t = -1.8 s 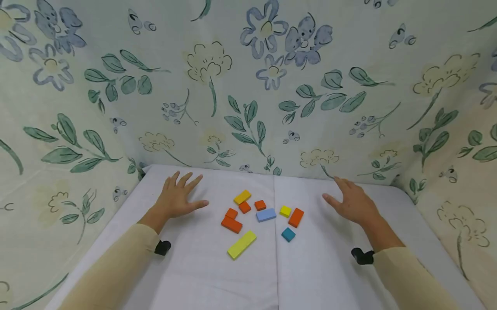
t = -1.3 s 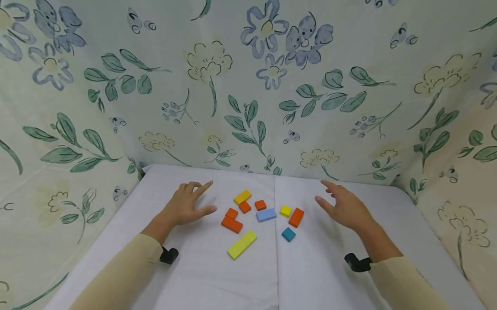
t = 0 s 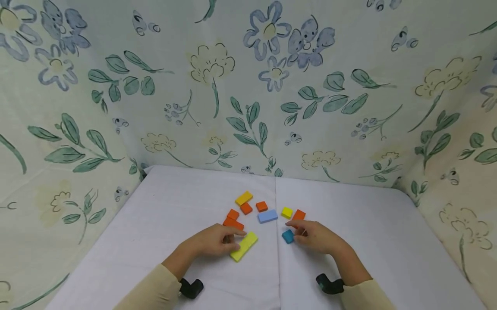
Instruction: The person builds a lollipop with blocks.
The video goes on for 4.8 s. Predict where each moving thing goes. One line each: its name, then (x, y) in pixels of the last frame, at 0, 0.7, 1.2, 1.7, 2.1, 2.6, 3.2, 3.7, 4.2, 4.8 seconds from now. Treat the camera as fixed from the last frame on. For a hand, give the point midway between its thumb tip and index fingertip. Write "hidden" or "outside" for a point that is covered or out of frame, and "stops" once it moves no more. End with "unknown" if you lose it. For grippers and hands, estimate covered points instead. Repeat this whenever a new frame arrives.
long yellow block: (244, 246) (252, 250) (264, 251) stops
small teal block: (288, 236) (286, 235) (284, 233) (285, 233) (280, 230) (268, 229) stops
left hand: (246, 243) (258, 249) (270, 248) stops
right hand: (294, 234) (292, 238) (290, 236) (291, 237) (286, 234) (274, 231) (273, 230) (272, 231) (271, 230) (284, 223)

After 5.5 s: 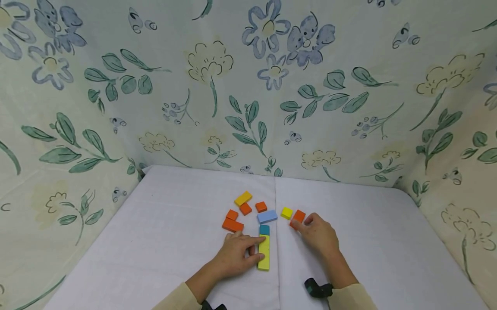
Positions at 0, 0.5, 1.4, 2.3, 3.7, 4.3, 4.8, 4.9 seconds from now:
orange rectangular block: (297, 219) (300, 220) (305, 223) (283, 225) (274, 221) (269, 220) stops
right hand: (305, 226) (310, 226) (316, 227) (293, 228) (284, 225) (280, 224) stops

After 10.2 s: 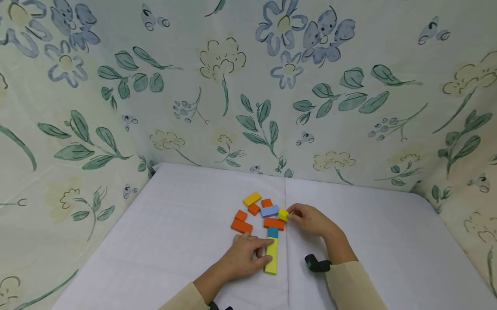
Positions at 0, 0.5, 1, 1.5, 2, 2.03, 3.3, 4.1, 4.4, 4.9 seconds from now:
small orange square block: (266, 203) (266, 203) (266, 203) (266, 203) (266, 203) (266, 203) (265, 194) (267, 219) (267, 216) (270, 211)
right hand: (291, 217) (289, 216) (287, 216) (287, 216) (286, 215) (286, 214) (270, 199) (271, 222) (271, 218) (273, 214)

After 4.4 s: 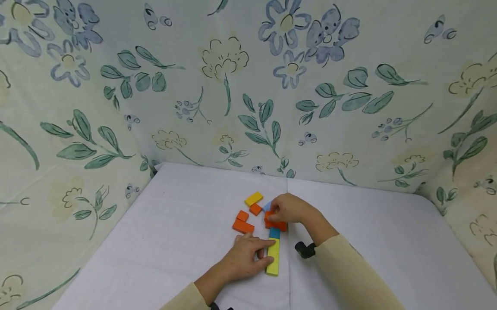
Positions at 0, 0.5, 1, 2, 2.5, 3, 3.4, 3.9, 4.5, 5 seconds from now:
light blue rectangular block: (268, 207) (269, 202) (271, 202) (271, 202) (271, 202) (271, 201) (270, 199) (271, 199) (275, 197) (289, 199)
right hand: (273, 219) (275, 215) (276, 214) (285, 215) (284, 211) (279, 204) (277, 203) (277, 202) (280, 200) (294, 202)

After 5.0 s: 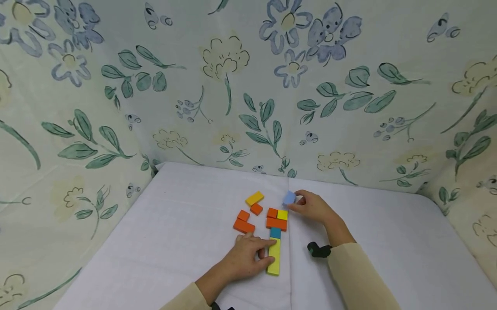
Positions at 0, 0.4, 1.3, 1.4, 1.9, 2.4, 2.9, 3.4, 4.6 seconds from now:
light blue rectangular block: (290, 199) (296, 209) (292, 212) stops
orange rectangular block: (244, 227) (244, 227) (244, 227) (244, 227) (244, 227) (244, 227) (244, 227) (250, 239) (263, 211)
small orange square block: (256, 209) (256, 209) (256, 209) (256, 209) (256, 209) (256, 209) (256, 209) (256, 209) (267, 198)
left hand: (280, 253) (280, 253) (280, 253) (280, 253) (281, 253) (272, 242) (247, 232) (254, 241) (265, 212)
right hand: (295, 202) (302, 210) stops

